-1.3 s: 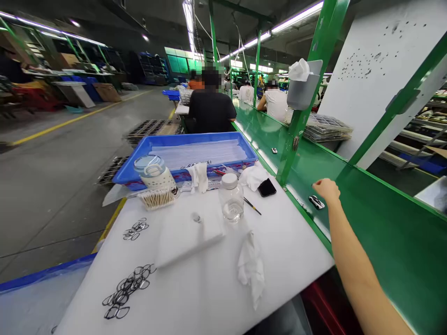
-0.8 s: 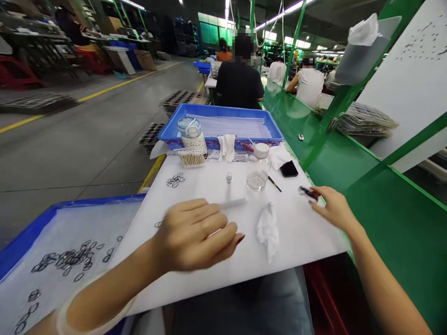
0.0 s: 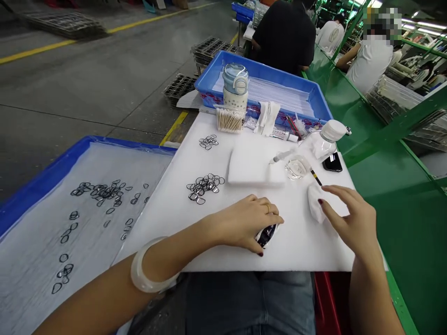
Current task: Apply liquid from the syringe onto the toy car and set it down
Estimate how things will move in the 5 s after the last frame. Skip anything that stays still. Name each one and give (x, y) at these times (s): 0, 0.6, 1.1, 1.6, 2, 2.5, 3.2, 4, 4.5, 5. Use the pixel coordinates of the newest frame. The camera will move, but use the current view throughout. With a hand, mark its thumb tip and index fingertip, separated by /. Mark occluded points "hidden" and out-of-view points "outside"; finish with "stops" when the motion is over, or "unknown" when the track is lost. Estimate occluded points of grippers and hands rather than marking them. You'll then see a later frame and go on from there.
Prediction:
black and white toy car: (266, 234) (268, 232) (268, 232) (268, 232) (268, 232) (266, 236) (268, 237) (273, 216) (272, 216) (271, 221)
clear plastic syringe: (283, 155) (283, 155) (283, 155) (283, 155) (292, 161) (288, 165) (295, 169) (310, 195) (312, 197) (296, 180)
left hand: (262, 256)/(282, 225) (243, 182)/(233, 160) (245, 186)/(239, 161) (248, 189)/(241, 162) (269, 257)/(288, 226) (261, 258)/(279, 238) (266, 255)/(277, 227) (282, 227)/(274, 219) (283, 228)/(271, 220) (279, 234)/(272, 214)
right hand: (322, 199)/(318, 189) (282, 185)/(283, 170) (285, 189)/(286, 179) (286, 189)/(288, 185) (285, 170)/(281, 161) (273, 169)/(267, 175) (290, 166)/(276, 177) (305, 186)/(312, 211) (301, 177)/(313, 208) (302, 190)/(303, 193)

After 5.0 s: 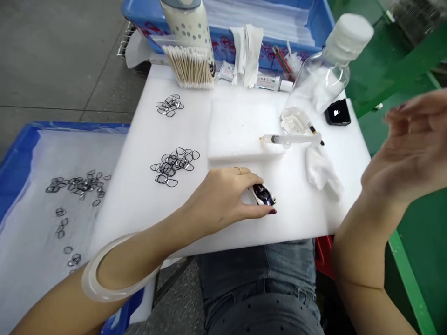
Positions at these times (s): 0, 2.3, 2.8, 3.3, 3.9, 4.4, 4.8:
clear plastic syringe: (290, 140) (290, 140) (292, 135) (330, 171) (314, 172) stops

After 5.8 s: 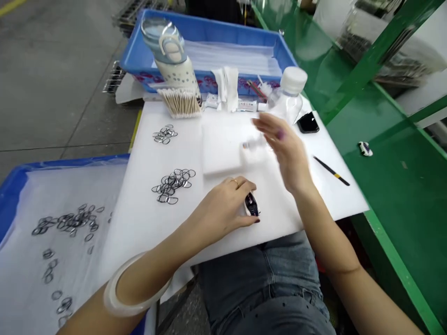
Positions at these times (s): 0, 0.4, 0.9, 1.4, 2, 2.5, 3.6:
clear plastic syringe: (253, 144) (255, 171) (262, 138) (224, 130) stops
white wiping cloth: (306, 175) (306, 175) (306, 175) (306, 175) (302, 172) (348, 137) (301, 146)
clear plastic bottle with white cap: (285, 102) (285, 102) (285, 102) (285, 102) (285, 102) (285, 102) (295, 111)
left hand: (255, 216)/(255, 191) (257, 208)/(253, 188) (217, 165)/(224, 167) (215, 167)/(225, 169) (164, 188)/(167, 189) (171, 201)/(172, 202) (222, 218)/(223, 207)
right hand: (276, 121)/(258, 124) (296, 150)/(288, 149) (246, 150)/(240, 150) (290, 134)/(287, 143) (297, 147)/(305, 158) (391, 114)/(372, 122) (320, 118)/(320, 121)

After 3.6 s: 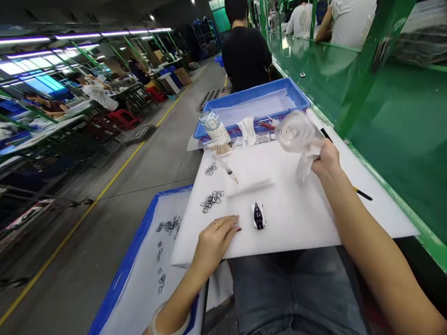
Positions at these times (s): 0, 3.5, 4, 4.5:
black and white toy car: hidden outside (287, 200) (296, 198)
white wiping cloth: (307, 162) (359, 187) (359, 187) (356, 184)
clear plastic bottle with white cap: (299, 133) (285, 144) stops
right hand: (317, 135)/(318, 138) outside (299, 199)/(287, 192) (380, 169)/(390, 181)

